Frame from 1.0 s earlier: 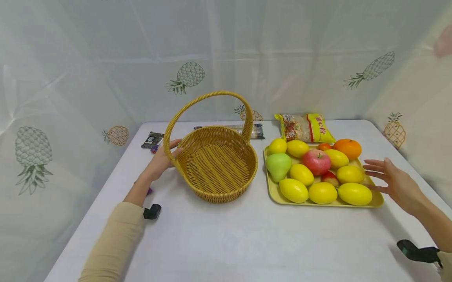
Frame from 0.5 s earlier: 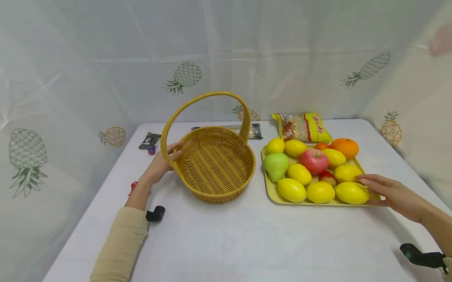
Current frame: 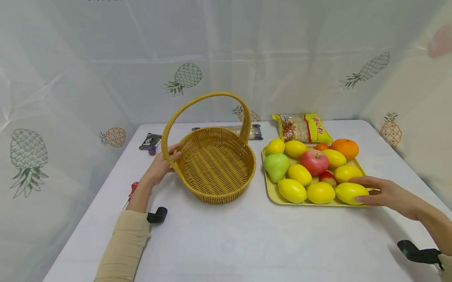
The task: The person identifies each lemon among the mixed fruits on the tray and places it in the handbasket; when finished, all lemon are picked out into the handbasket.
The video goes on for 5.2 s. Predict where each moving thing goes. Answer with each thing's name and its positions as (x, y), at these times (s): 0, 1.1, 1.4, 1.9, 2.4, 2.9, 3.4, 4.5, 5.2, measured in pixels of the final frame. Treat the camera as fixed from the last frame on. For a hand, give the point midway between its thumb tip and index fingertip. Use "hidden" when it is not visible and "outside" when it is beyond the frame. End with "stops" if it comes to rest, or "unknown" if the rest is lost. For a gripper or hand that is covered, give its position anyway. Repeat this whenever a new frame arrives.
yellow lemon: (352, 193) (247, 157) (214, 170) (199, 179) (199, 175) stops
yellow lemon: (321, 193) (321, 193) (321, 193) (321, 193) (321, 193) (321, 193) (320, 192) (296, 161) (223, 180)
right hand: (359, 191) (252, 156) (215, 169) (201, 178) (222, 164) (306, 159) (324, 184) (300, 156) (220, 176)

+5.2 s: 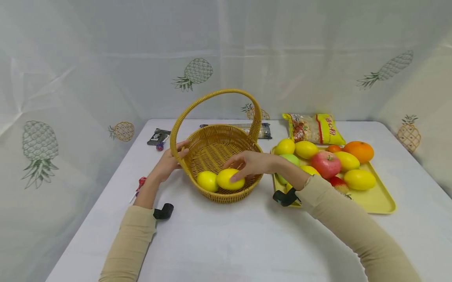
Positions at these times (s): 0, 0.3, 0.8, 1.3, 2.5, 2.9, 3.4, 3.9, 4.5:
yellow lemon: (230, 179) (222, 183) (216, 186) stops
yellow lemon: (359, 179) (359, 179) (359, 179) (359, 179) (359, 179) (362, 183) (349, 156) (273, 153) (239, 181)
right hand: (228, 176) (219, 180) (218, 181) (259, 149) (370, 167) (367, 179) (353, 151) (273, 149) (236, 181)

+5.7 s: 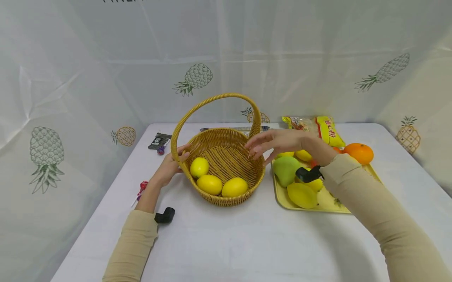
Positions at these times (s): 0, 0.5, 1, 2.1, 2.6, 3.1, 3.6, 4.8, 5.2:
yellow lemon: (302, 196) (302, 196) (302, 196) (295, 190) (256, 163) (225, 169) (223, 174) stops
right hand: (253, 151) (297, 152) (311, 182) (297, 192) (259, 160) (226, 165) (223, 171) (321, 134) (353, 144)

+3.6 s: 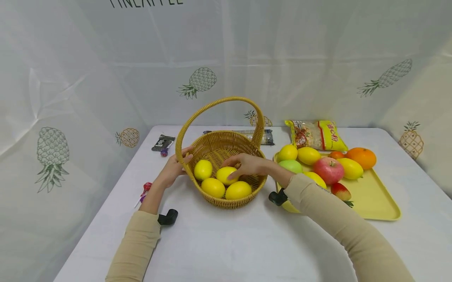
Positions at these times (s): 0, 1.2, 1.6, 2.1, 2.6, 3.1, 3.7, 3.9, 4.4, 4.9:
yellow lemon: (350, 168) (350, 168) (350, 168) (350, 168) (353, 174) (358, 165) (281, 156) (260, 165) (240, 171) (231, 175)
right hand: (226, 174) (324, 137) (356, 148) (357, 162) (353, 171) (363, 162) (285, 152) (261, 161) (237, 169) (229, 172)

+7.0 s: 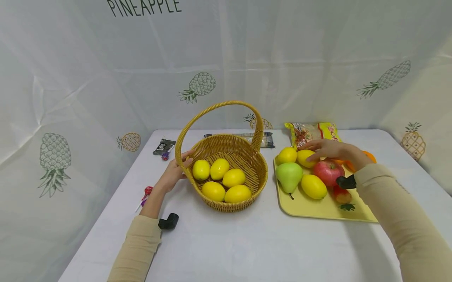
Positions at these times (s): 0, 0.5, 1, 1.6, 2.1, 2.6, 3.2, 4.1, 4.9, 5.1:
yellow lemon: (307, 158) (302, 140) (261, 161) (243, 174) (245, 177) stops
yellow lemon: (287, 157) (287, 157) (287, 157) (287, 157) (287, 157) (287, 157) (287, 157) (286, 158) (273, 146) (251, 162)
right hand: (307, 155) (303, 136) (261, 158) (240, 175) (242, 178) (244, 162) (282, 130) (288, 150) (272, 139) (248, 155)

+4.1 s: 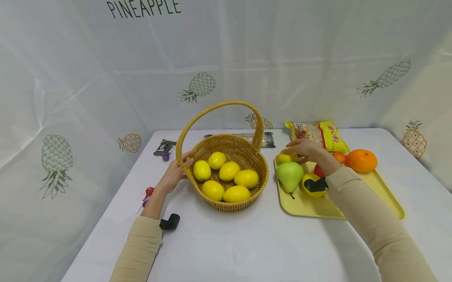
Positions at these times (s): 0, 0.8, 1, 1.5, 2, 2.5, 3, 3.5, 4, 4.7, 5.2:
yellow lemon: (286, 157) (273, 146) (251, 162) (225, 175) stops
yellow lemon: (314, 186) (314, 186) (314, 186) (314, 186) (314, 186) (314, 186) (314, 186) (314, 186) (314, 186) (312, 190) (302, 173)
right hand: (288, 149) (272, 138) (248, 154) (219, 172) (218, 172) (221, 171) (244, 138) (295, 138) (313, 160) (310, 190) (302, 171)

